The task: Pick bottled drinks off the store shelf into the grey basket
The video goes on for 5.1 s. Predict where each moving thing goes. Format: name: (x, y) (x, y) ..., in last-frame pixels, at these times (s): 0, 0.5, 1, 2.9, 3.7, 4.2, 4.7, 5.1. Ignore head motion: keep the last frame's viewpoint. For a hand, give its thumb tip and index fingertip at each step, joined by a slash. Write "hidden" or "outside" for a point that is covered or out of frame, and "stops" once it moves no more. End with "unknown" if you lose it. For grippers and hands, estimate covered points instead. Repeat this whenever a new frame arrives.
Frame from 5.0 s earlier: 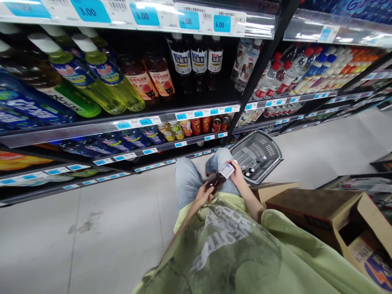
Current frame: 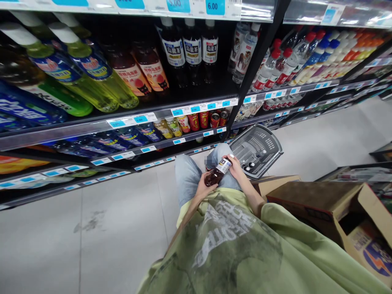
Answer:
dark oolong tea bottle with white cap: (219, 171) (217, 170) (219, 171) (244, 158) (241, 167) stops
right hand: (227, 154)/(228, 156) (227, 154)/(227, 156) (227, 154)/(226, 157) (241, 160)/(242, 160) (239, 150)/(240, 149) (217, 152)/(221, 144) (218, 150)/(223, 143) (218, 149)/(223, 143)

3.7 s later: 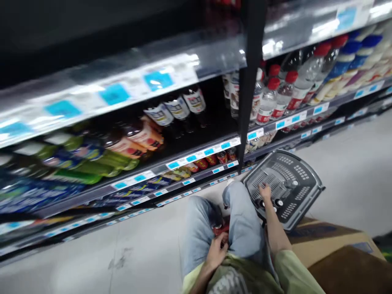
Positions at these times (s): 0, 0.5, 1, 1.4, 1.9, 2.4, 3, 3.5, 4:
dark tea bottle with red-marked white label: (196, 105) (196, 105) (196, 105) (193, 103) (198, 108) (199, 159) (187, 238) (204, 230) (206, 225)
left hand: (226, 245)/(231, 241) (225, 246)/(230, 242) (202, 169)/(207, 161) (202, 107)/(200, 88) (206, 113)/(207, 98) (200, 162)/(215, 155) (185, 239)/(189, 235) (197, 231)/(190, 215) (200, 227)/(196, 216)
right hand: (260, 185)/(262, 183) (230, 194)/(236, 182) (232, 191)/(238, 181) (232, 189)/(238, 180) (232, 188)/(237, 179) (232, 188)/(238, 180) (227, 206)/(227, 194) (209, 249)/(211, 235) (211, 243)/(213, 229)

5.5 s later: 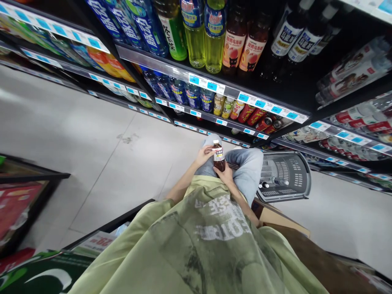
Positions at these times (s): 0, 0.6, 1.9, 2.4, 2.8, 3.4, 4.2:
dark tea bottle with red-marked white label: (219, 156) (221, 161) (220, 161) (221, 161) (224, 159) (223, 163) (237, 170)
right hand: (214, 167)/(220, 161) (220, 170)/(217, 167) (215, 165)/(216, 165) (215, 166)/(221, 162) (226, 161)/(218, 165) (233, 159)/(228, 158) unknown

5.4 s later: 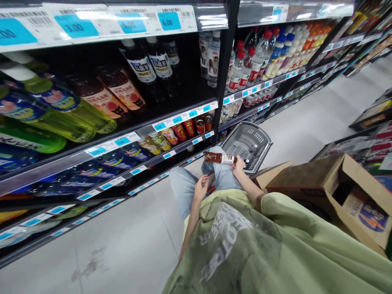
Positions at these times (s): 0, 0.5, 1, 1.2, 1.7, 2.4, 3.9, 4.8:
dark tea bottle with red-marked white label: (220, 158) (233, 144) (247, 150) (251, 151) (247, 157) stops
left hand: (209, 178)/(208, 175) (211, 185)/(214, 182) (198, 196)/(200, 192) (192, 200)/(195, 198) (197, 193)/(201, 187) (198, 191)/(200, 192) (159, 127)/(161, 119) (168, 65)/(162, 54)
right hand: (236, 155)/(237, 159) (246, 143)/(245, 145) (252, 148)/(253, 148) (253, 151)/(254, 151) (248, 156)/(249, 156) (235, 145)/(234, 145) (209, 163)/(208, 153) (209, 158)/(209, 151)

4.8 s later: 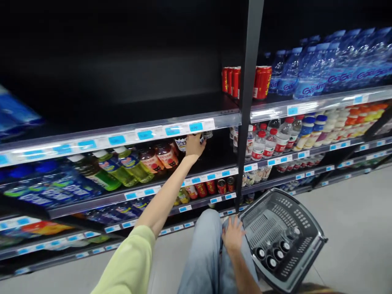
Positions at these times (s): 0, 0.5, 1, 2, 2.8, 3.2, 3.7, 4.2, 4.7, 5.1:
dark oolong tea bottle with white cap: (197, 144) (213, 168) (219, 235) (231, 233) (236, 234) (244, 240) (249, 239) (254, 241) (249, 240) (250, 240)
left hand: (205, 140)/(203, 134) (219, 166)/(223, 165) (220, 241)/(229, 232) (233, 246)/(224, 210) (237, 255)/(233, 221) (236, 241)/(237, 228) (239, 251)/(239, 240) (243, 268)/(242, 250) (245, 274)/(237, 250) (246, 273)/(237, 250)

